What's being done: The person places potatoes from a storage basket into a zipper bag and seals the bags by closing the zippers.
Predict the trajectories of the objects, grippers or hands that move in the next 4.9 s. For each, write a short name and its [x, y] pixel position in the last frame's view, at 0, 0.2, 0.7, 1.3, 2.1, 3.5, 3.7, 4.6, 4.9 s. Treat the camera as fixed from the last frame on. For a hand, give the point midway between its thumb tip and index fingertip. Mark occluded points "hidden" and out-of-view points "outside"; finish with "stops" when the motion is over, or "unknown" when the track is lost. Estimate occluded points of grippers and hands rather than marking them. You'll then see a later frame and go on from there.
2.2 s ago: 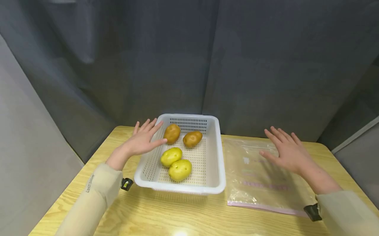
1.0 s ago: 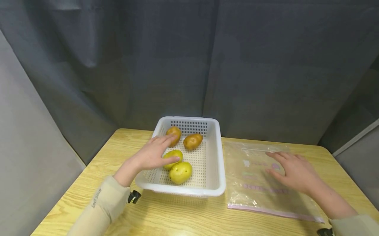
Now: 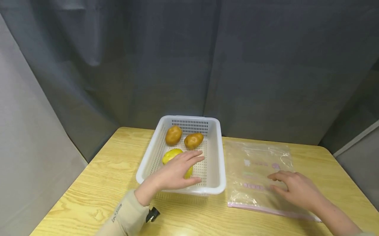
clear zipper bag with pink seal: [265, 178] [265, 178] [265, 178] [265, 178] [265, 178] [267, 180] [268, 180] [272, 180] [274, 180]
left hand: [208, 167] [212, 168] [227, 180] [242, 200] [248, 226] [256, 207] [260, 205] [261, 194] [260, 193]
right hand: [272, 181] [271, 184] [270, 193] [269, 198] [272, 208] [269, 193] [269, 189] [269, 182] [274, 177]

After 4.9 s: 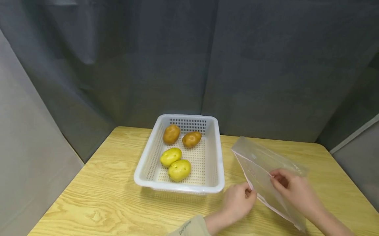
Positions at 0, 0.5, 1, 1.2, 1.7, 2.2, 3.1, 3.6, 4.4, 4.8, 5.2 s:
clear zipper bag with pink seal: [272, 178] [273, 182] [279, 173] [284, 170] [288, 165] [289, 165] [290, 178] [288, 176] [293, 168] [281, 171] [282, 171]
left hand: [259, 191] [262, 187] [261, 186] [261, 186] [256, 187] [251, 184] [252, 185] [254, 184] [258, 190] [255, 186] [257, 190]
right hand: [272, 176] [274, 170] [293, 157] [301, 151] [312, 144] [308, 146] [292, 157] [288, 155] [302, 142] [292, 152] [289, 154]

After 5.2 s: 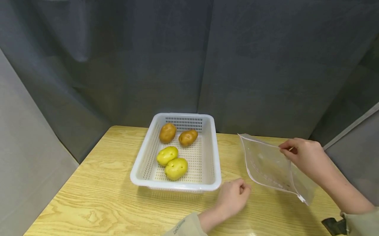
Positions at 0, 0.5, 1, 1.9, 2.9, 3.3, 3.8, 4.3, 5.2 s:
left hand: [253, 187] [254, 195] [223, 175] [188, 157] [185, 162] [183, 164] [184, 165] [187, 166] [188, 164]
right hand: [283, 150] [280, 150] [280, 151] [280, 152] [279, 153] [278, 152] [278, 152] stops

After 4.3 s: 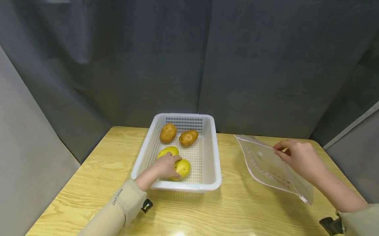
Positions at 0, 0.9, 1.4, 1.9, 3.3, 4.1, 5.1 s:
large yellow potato: [180, 169] [179, 167] [183, 162] [186, 161] [200, 156] [212, 158] [236, 163]
left hand: [187, 166] [188, 164] [192, 160] [193, 159] [204, 154] [215, 156] [239, 161]
right hand: [277, 151] [275, 152] [275, 151] [275, 152] [271, 152] stops

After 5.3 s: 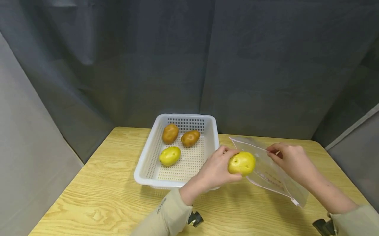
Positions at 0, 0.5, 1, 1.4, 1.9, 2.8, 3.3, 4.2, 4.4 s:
clear zipper bag with pink seal: [271, 170] [270, 170] [270, 170] [269, 170] [268, 172] [268, 177] stops
large yellow potato: [242, 164] [249, 165] [251, 167] [249, 169] [248, 171] [247, 183] stops
left hand: [244, 162] [251, 163] [255, 163] [256, 166] [256, 171] [246, 168] [231, 160] [205, 150] [200, 148]

